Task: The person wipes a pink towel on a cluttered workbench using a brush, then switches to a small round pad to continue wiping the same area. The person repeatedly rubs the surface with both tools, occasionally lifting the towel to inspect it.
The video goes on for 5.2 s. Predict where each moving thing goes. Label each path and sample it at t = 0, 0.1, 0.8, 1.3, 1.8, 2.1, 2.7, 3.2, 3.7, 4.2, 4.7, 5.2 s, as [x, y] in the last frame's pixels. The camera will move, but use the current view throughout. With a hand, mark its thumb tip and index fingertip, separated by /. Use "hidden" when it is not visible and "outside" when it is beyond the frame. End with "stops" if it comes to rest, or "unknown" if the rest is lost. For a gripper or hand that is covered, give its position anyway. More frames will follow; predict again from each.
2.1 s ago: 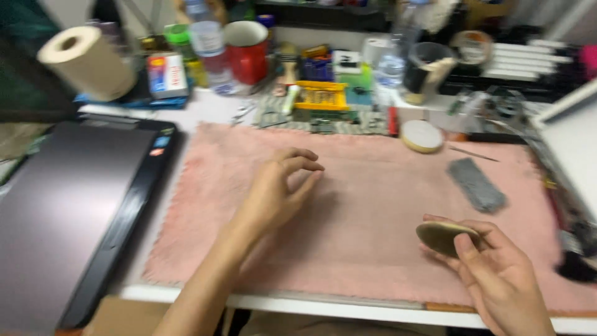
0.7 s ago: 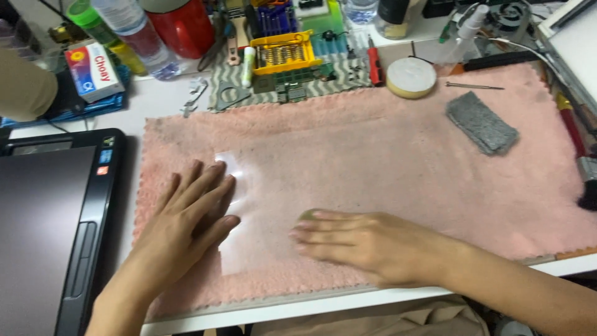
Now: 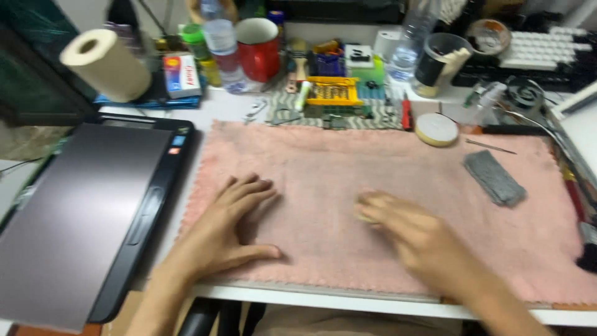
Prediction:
round olive and yellow pad: [371, 211] [312, 219] [428, 224] [297, 205] [371, 201] [415, 201] [292, 189] [411, 175] [278, 177] [430, 171] [501, 187] [502, 185]
clear plastic sheet: [364, 213] [364, 213] [364, 213] [364, 213] [364, 213] [364, 213] [364, 213] [364, 213] [364, 213] [364, 213] [377, 205] [373, 207]
left hand: [282, 261]/[279, 191] [282, 271]/[277, 192] [281, 269]/[272, 191] [280, 259]/[276, 175] [279, 257]/[271, 174] [280, 254]/[271, 172] [289, 233]/[273, 159] [296, 235]/[285, 196] [296, 234]/[281, 194] [296, 232]/[282, 199] [281, 185]/[265, 167] [260, 184]/[271, 166]
right hand: [396, 230]/[359, 213] [313, 237]/[292, 220] [435, 246]/[415, 219] [307, 222]/[277, 205] [384, 227]/[353, 206] [434, 219]/[403, 195] [317, 211]/[276, 192] [419, 191]/[399, 172] [302, 195]/[265, 173] [450, 191]/[419, 169] [523, 185]/[540, 166] [486, 195]/[485, 172]

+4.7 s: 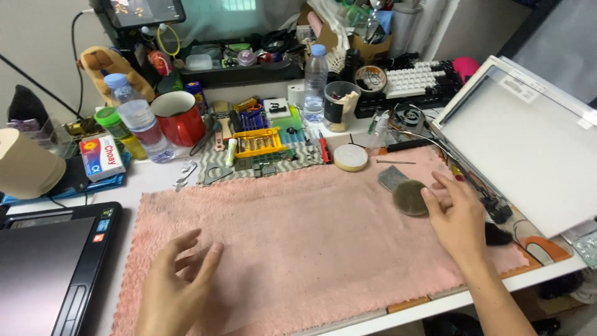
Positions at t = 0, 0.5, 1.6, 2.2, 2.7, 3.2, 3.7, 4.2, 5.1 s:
round olive and yellow pad: [411, 198] [409, 197] [411, 199] [302, 219] [221, 239] [253, 230] [354, 203] [259, 249] [373, 226]
clear plastic sheet: [312, 243] [314, 244] [311, 241] [302, 250] stops
left hand: [221, 248]/[203, 233] [199, 252]/[209, 230] [208, 253]/[214, 230] [221, 264]/[201, 234] [233, 277]/[220, 264] [227, 272]/[217, 266] [227, 275]/[218, 268] [236, 311]/[207, 216] [241, 307]/[232, 243]
right hand: [425, 193]/[432, 174] [399, 208]/[395, 188] [402, 207]/[419, 168] [298, 239]/[287, 206] [221, 255]/[201, 231] [251, 245]/[234, 226] [354, 217]/[338, 195] [250, 269]/[234, 248] [369, 242]/[354, 223]

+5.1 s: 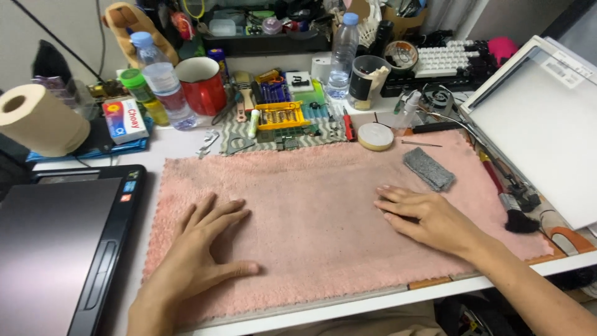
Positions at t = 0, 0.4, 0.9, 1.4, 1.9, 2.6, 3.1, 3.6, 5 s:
round olive and yellow pad: [394, 205] [312, 235] [278, 255] [280, 260] [413, 232] [247, 202] [244, 201] [246, 239] [284, 249]
left hand: [260, 274]/[251, 213] [244, 231]/[250, 210] [246, 234]/[249, 212] [242, 234]/[247, 215] [240, 228]/[249, 217] [253, 235]/[215, 174] [250, 234]/[231, 183] [237, 212]/[242, 196] [243, 218]/[243, 202]
right hand: [388, 220]/[373, 202] [256, 288]/[245, 255] [269, 274]/[256, 254] [274, 276]/[267, 265] [405, 247]/[393, 232] [237, 212]/[225, 200] [241, 218]/[227, 206] [241, 269]/[230, 251] [276, 269]/[262, 254]

